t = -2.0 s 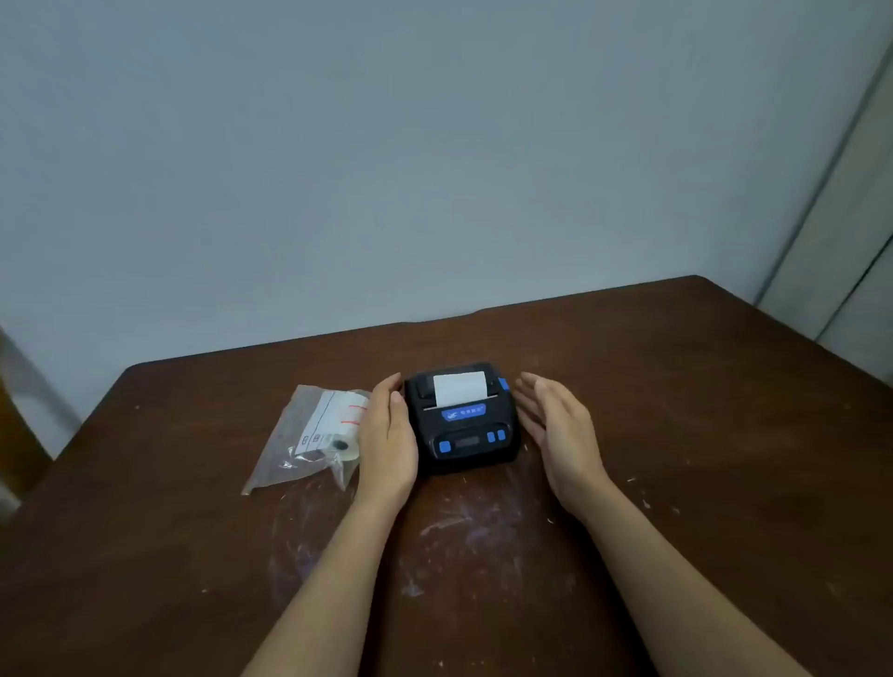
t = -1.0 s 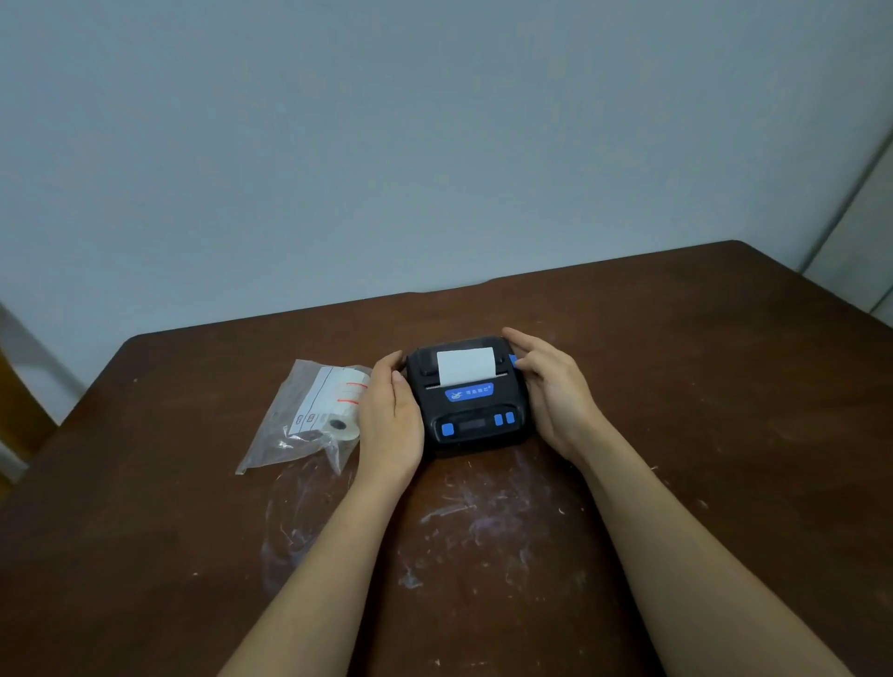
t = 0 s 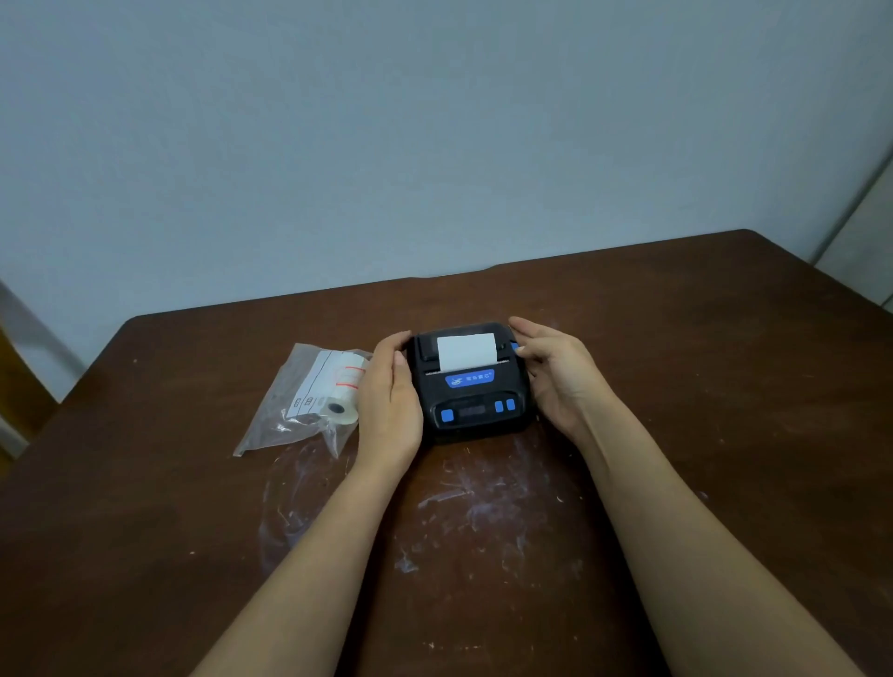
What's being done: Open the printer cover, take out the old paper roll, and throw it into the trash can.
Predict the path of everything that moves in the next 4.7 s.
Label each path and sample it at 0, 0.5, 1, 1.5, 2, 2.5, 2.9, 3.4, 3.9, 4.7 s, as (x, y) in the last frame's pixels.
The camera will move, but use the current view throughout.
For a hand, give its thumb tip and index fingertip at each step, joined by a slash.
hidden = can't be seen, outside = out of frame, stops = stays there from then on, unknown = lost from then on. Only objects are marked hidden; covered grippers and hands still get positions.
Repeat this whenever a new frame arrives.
nearly used-up white paper roll: (467, 350) (467, 350) (467, 350) (467, 350) (467, 350) (467, 350) (463, 353) (488, 332) (588, 357) outside
left hand: (393, 351)/(411, 332) (404, 352)/(415, 341) (400, 351)/(410, 336) (406, 345)/(395, 325) (403, 350)/(418, 337) (405, 352)/(414, 339) (423, 378)/(418, 351) (424, 378)/(423, 346) (581, 378)/(555, 326) outside
right hand: (518, 359)/(511, 326) (517, 357)/(513, 327) (512, 350)/(505, 317) (519, 359)/(511, 308) (528, 326)/(509, 322) (519, 339)/(504, 321) (474, 356)/(479, 342) (522, 341)/(506, 335) (637, 366)/(603, 346) outside

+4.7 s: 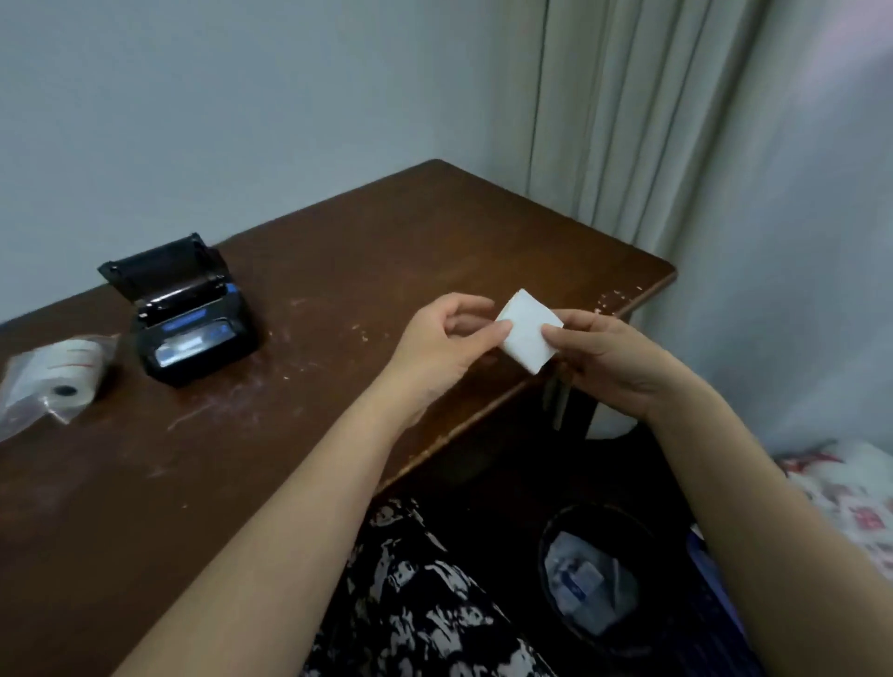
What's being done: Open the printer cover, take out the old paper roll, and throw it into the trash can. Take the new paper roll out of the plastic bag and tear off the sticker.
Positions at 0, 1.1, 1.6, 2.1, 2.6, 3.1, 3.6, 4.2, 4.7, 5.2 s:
nearly used-up white paper roll: (529, 331) (608, 600) (608, 600) hidden hidden hidden hidden hidden hidden hidden
full white paper roll with sticker: (70, 374) (70, 374) (70, 374) (70, 374) (70, 374) (72, 376) (43, 389) (67, 416) (77, 411) (83, 411)
clear zip plastic bag: (49, 384) (49, 384) (49, 384) (49, 384) (49, 384) (38, 395) (16, 389) (74, 405) (88, 418) (91, 422)
left hand: (507, 324)/(498, 307) (657, 437)/(653, 437) (491, 321)/(504, 327) (186, 346)/(187, 344) outside (4, 401)/(11, 401) (11, 364)/outside (67, 382)/(71, 356) (64, 336)/(84, 341) (85, 346)/(90, 343)
right hand: (539, 331)/(523, 320) (675, 479)/(668, 497) (596, 270)/(558, 310) (304, 308)/(293, 303) (98, 359)/(82, 357) (41, 388)/(23, 378) (40, 375)/(22, 368) (43, 343)/(60, 346) (71, 352)/(77, 361) (56, 329)/(86, 338)

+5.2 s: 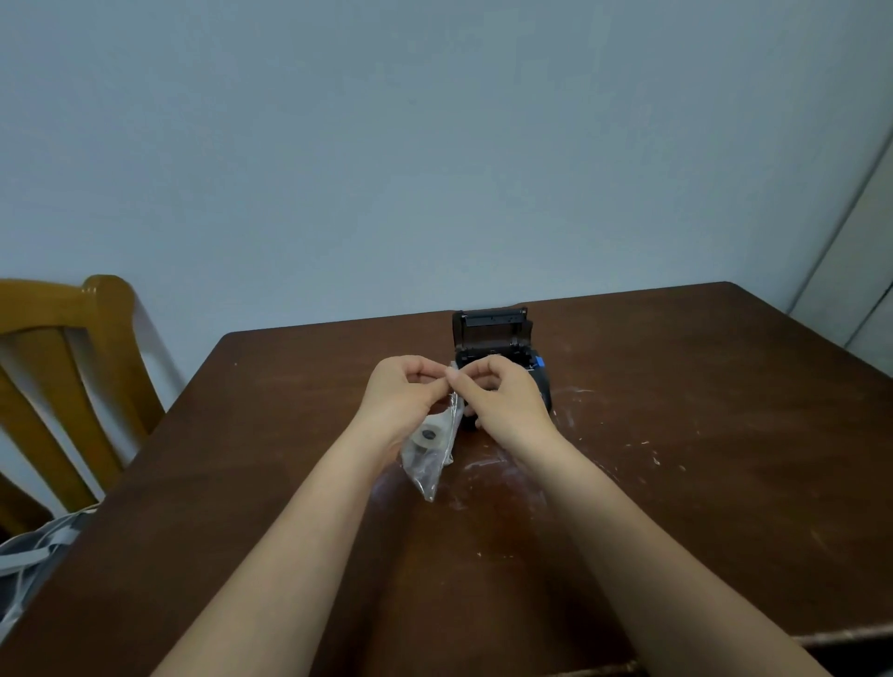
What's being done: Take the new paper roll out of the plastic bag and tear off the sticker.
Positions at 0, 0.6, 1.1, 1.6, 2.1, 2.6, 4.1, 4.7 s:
full white paper roll with sticker: (431, 430) (431, 435) (427, 437) (430, 438) (429, 441) (432, 437) (401, 439) (396, 434)
clear zip plastic bag: (434, 441) (433, 445) (429, 440) (433, 436) (434, 434) (435, 431) (404, 433) (379, 445)
left hand: (450, 379)/(454, 379) (449, 375)/(455, 383) (442, 377)/(446, 374) (442, 379)/(447, 387) (452, 383)/(454, 392) (437, 375)/(439, 387) (359, 408)/(356, 415) (377, 426)/(372, 426)
right hand: (450, 365)/(456, 375) (460, 367)/(462, 379) (450, 379)/(450, 386) (462, 378)/(452, 388) (451, 392)/(453, 399) (458, 395)/(463, 401) (457, 439)/(452, 440) (377, 453)/(413, 432)

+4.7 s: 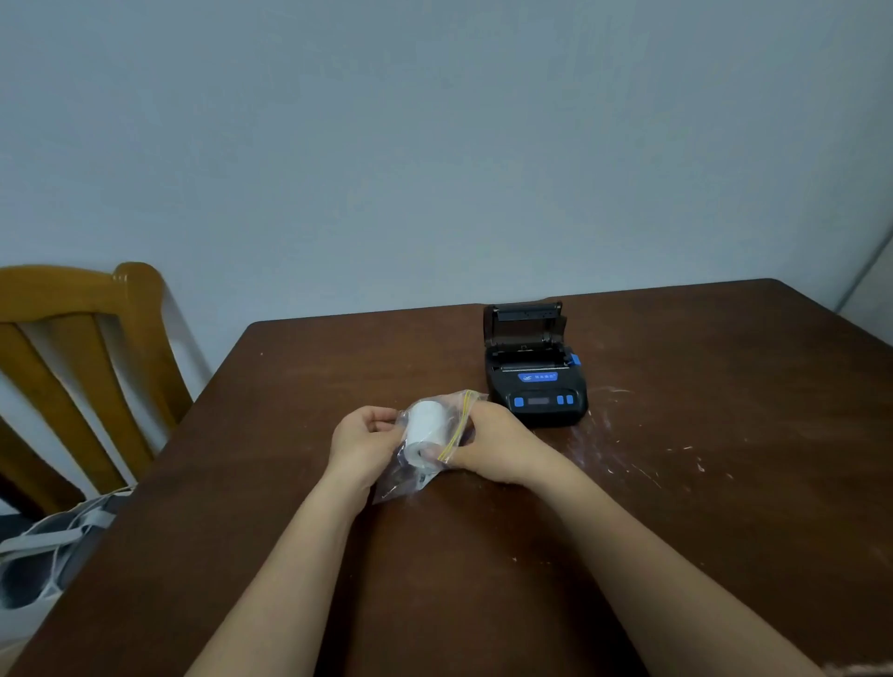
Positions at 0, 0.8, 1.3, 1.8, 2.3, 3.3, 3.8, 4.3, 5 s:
full white paper roll with sticker: (427, 431) (521, 367) (562, 349) (563, 354) (548, 346) (524, 331) (525, 335) (532, 338) (525, 342)
clear zip plastic bag: (420, 445) (437, 431) (415, 441) stops
left hand: (406, 421)/(401, 421) (415, 391)/(414, 368) (486, 363)/(487, 340) (573, 384)/(555, 325) (535, 346)/(534, 339) (540, 351)/(513, 319) (552, 360)/(509, 313) (557, 357)/(513, 319) (505, 331)/(509, 337)
right hand: (410, 451)/(442, 429) (516, 385)/(539, 339) (576, 347)/(565, 368) (595, 331)/(556, 385) (565, 351)/(568, 323) (551, 347)/(549, 340) (556, 349)/(551, 345) (559, 352)/(563, 359) (576, 362)/(565, 351)

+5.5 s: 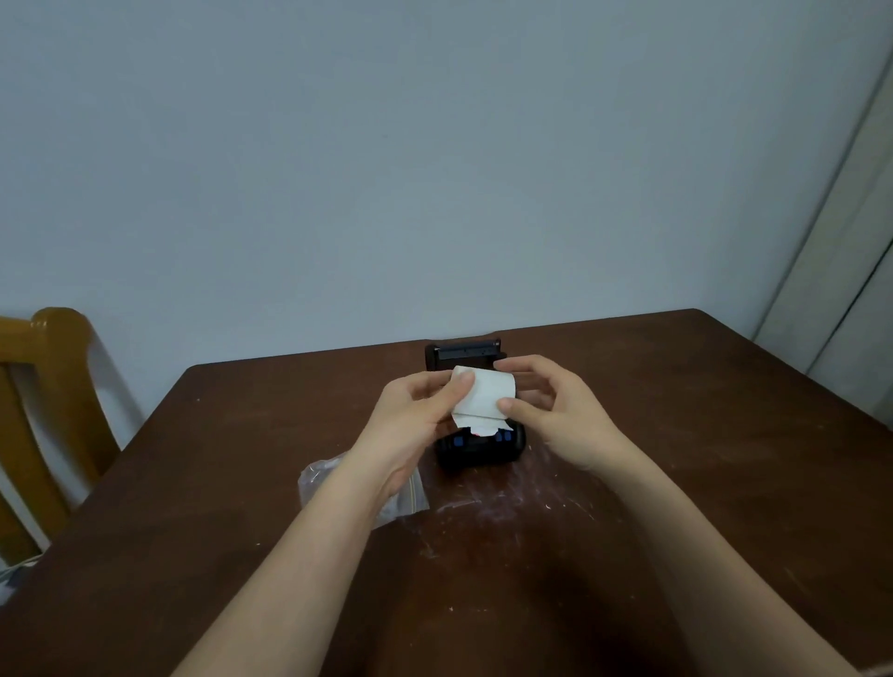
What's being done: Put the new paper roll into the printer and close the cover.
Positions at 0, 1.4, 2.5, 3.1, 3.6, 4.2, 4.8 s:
full white paper roll with sticker: (483, 394) (472, 376) (466, 385) (471, 391) (474, 385) stops
left hand: (473, 375)/(470, 379) (454, 397)/(460, 393) (453, 411)/(463, 406) (463, 409)/(469, 406) (434, 389)/(418, 380) (444, 400)/(438, 396) (441, 408)/(440, 396)
right hand: (498, 400)/(493, 366) (486, 378)/(480, 364) (507, 344)/(511, 325) (512, 356)/(506, 375) (507, 385)/(515, 379) (509, 391)/(505, 386) (507, 386)/(505, 381)

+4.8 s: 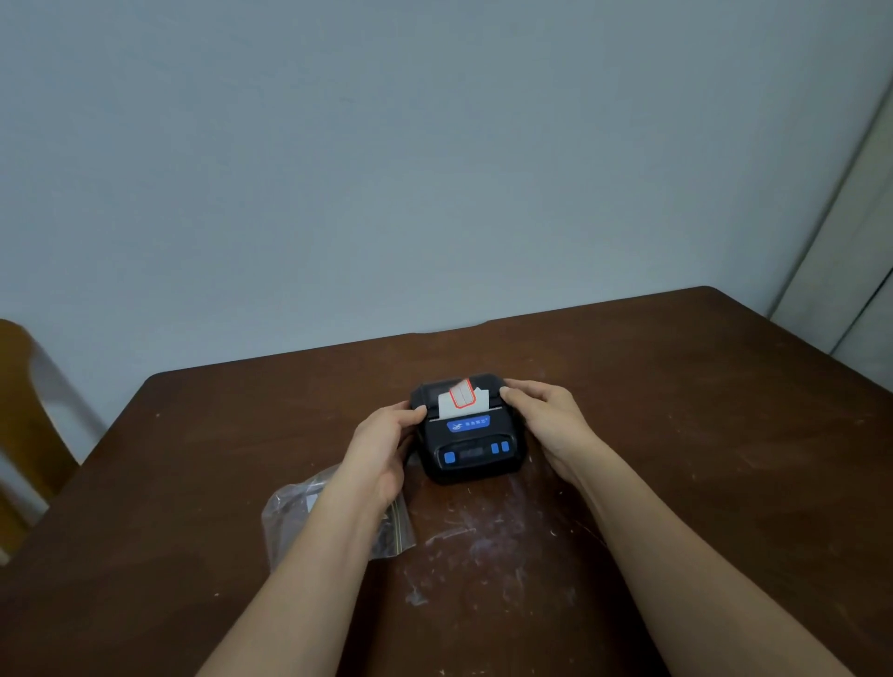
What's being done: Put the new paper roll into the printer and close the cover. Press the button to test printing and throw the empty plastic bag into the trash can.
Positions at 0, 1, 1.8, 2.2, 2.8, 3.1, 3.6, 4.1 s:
left hand: (427, 419)/(427, 403) (461, 461)/(417, 397) (447, 449)/(414, 397) stops
right hand: (502, 390)/(500, 381) (516, 412)/(507, 389) stops

